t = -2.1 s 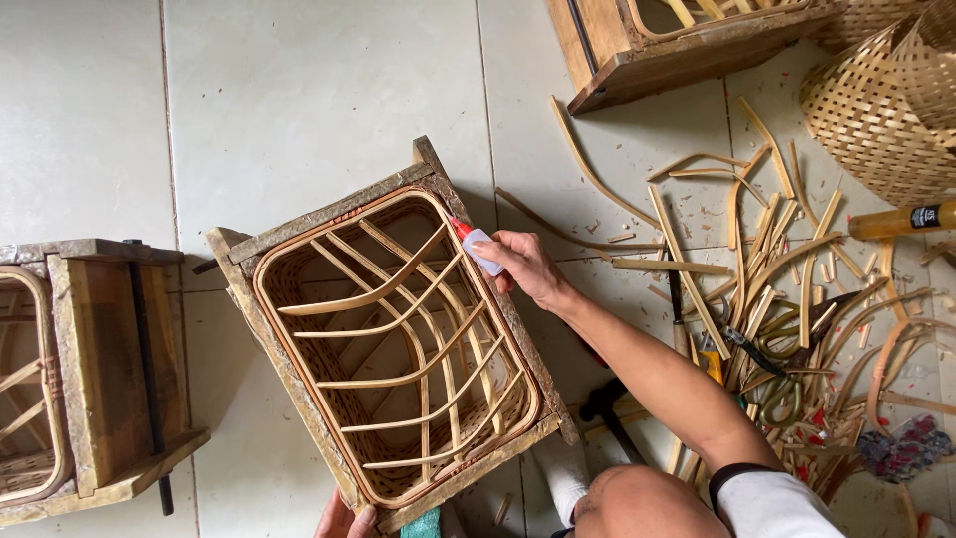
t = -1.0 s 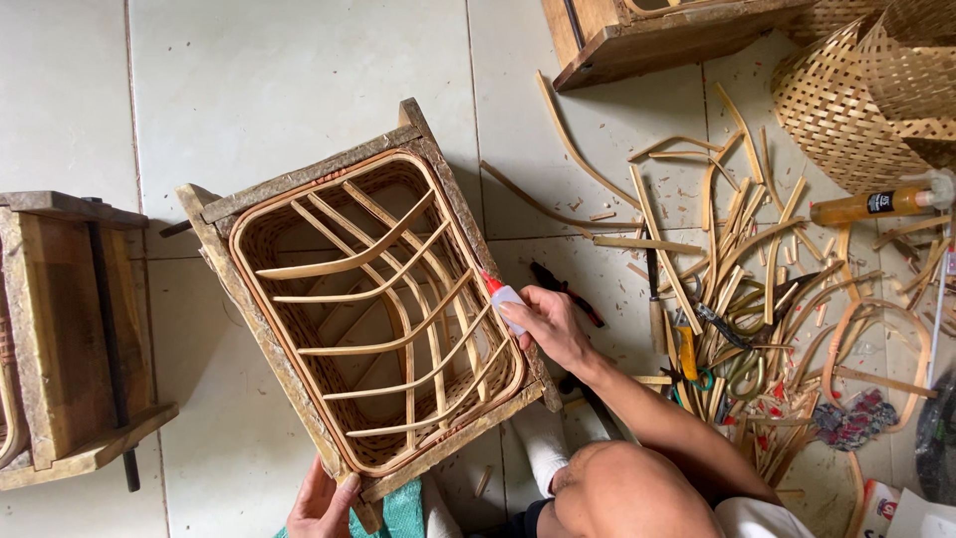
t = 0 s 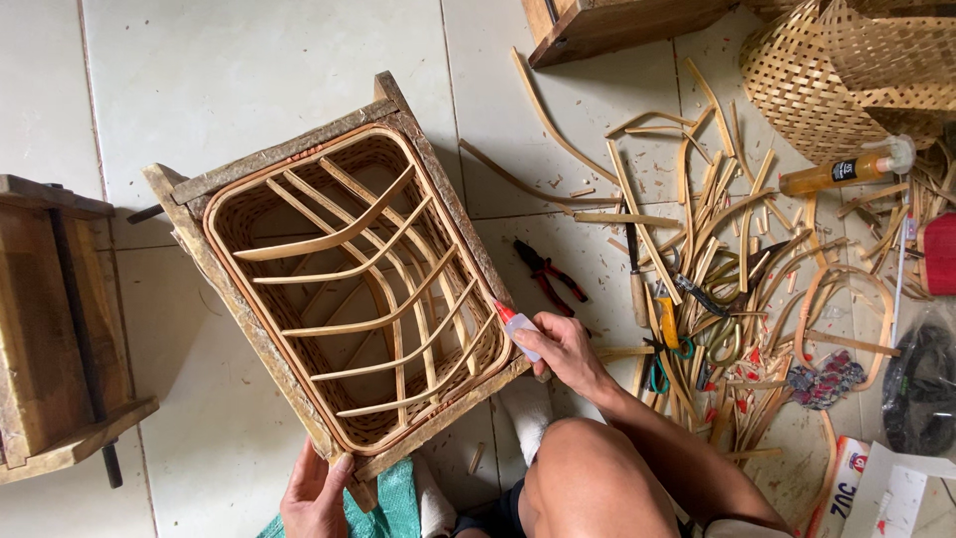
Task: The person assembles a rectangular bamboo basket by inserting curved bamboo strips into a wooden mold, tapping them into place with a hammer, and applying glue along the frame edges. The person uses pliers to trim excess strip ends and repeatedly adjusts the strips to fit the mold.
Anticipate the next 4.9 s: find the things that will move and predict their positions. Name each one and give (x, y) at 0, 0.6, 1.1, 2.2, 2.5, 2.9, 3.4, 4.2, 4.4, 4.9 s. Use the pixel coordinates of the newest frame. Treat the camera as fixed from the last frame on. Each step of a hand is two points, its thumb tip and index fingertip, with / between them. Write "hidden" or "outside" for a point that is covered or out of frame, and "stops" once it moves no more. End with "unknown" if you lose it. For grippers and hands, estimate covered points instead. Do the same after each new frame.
small glue bottle with red nozzle: (520, 330) (560, 368) (534, 344) (498, 357) (486, 366) (474, 370) (451, 380) (390, 347) (334, 340) (307, 355)
wooden mold holding bamboo basket: (356, 288) (348, 278) (337, 259) (348, 253) (354, 249) (355, 249) (362, 243) (369, 239) stops
left hand: (346, 460)/(319, 429) (329, 452)/(311, 431) (325, 436)/(294, 419) (359, 438)/(310, 405) (366, 431)/(313, 401) (368, 428)/(312, 398) (368, 426)/(315, 400) (330, 417)/(312, 389) stops
right hand: (522, 335)/(529, 349) (559, 385)/(561, 353) (547, 353)/(532, 326) (520, 367)/(498, 339) (505, 372)/(486, 345) (493, 377)/(475, 352) (470, 388)/(456, 364) (404, 333)/(385, 321) (336, 316)/(314, 316) (298, 343)/(282, 330)

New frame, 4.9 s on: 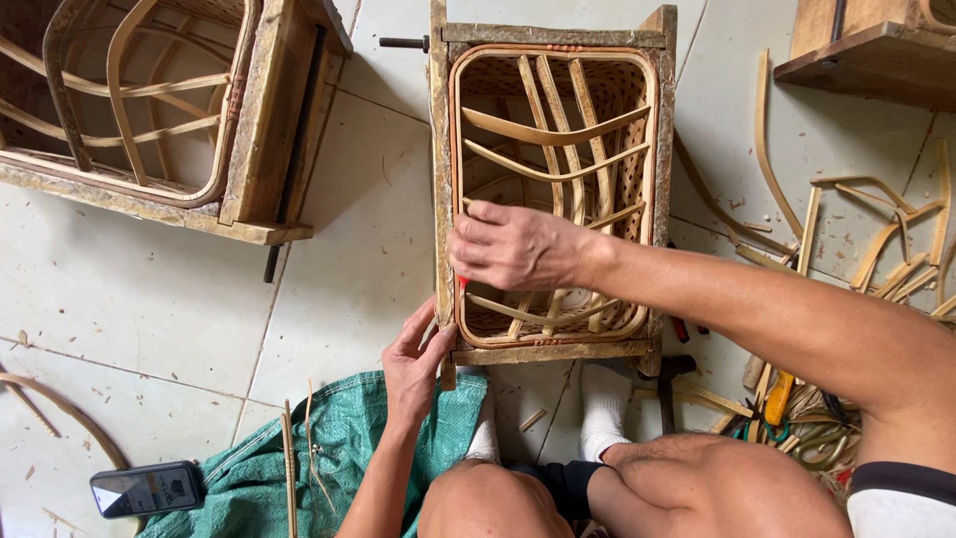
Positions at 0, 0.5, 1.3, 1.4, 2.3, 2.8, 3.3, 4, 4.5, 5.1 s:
small glue bottle with red nozzle: (465, 272) (471, 170) (471, 79) (467, 79) (560, 84) (540, 76) (579, 82) (642, 84) (644, 227) (638, 205)
wooden mold holding bamboo basket: (553, 194) (553, 204) (551, 229) (549, 232) (521, 244) (524, 245) (518, 244) (501, 239) (490, 239) (499, 235)
left hand: (448, 331)/(439, 297) (451, 334)/(442, 301) (451, 344)/(441, 309) (452, 346)/(439, 312) (442, 358)/(413, 328) (444, 359)/(417, 330) (438, 355)/(409, 327) (429, 353)/(410, 317) (415, 355)/(395, 319) (419, 357)/(393, 326)
right hand: (462, 258)/(455, 240) (469, 145)/(470, 135) (472, 48)/(475, 46) (466, 48)/(473, 45) (571, 91)/(575, 59) (561, 73)/(562, 56) (603, 72)/(607, 70) (660, 79)/(665, 75) (653, 228)/(633, 232) (644, 202)/(632, 222)

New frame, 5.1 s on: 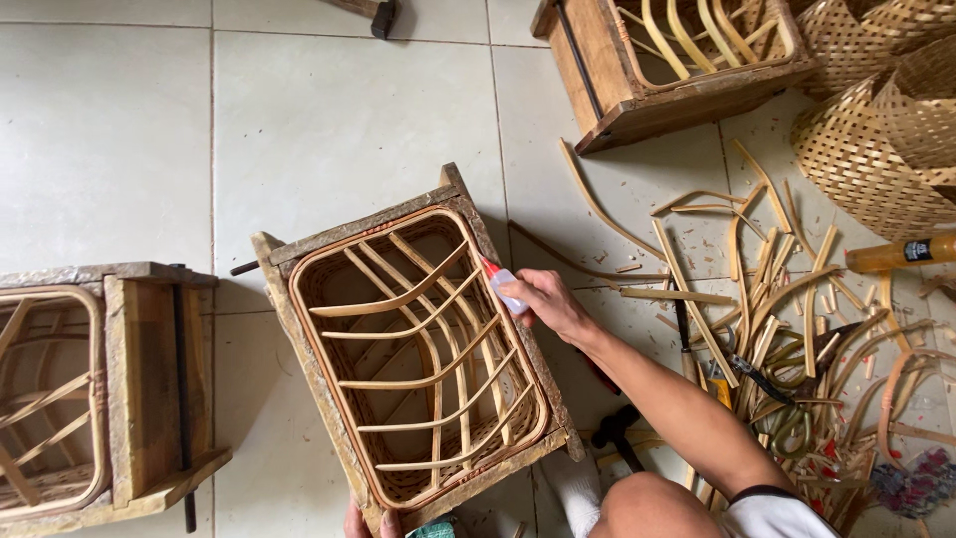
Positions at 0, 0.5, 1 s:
small glue bottle with red nozzle: (506, 288) (613, 331) (571, 417)
wooden mold holding bamboo basket: (417, 351) (399, 346) (379, 345)
left hand: (380, 506)/(345, 485) (363, 515)/(336, 489) (391, 527)/(337, 516)
right hand: (507, 287)/(512, 302) (606, 343)/(611, 330) (576, 439)/(576, 428)

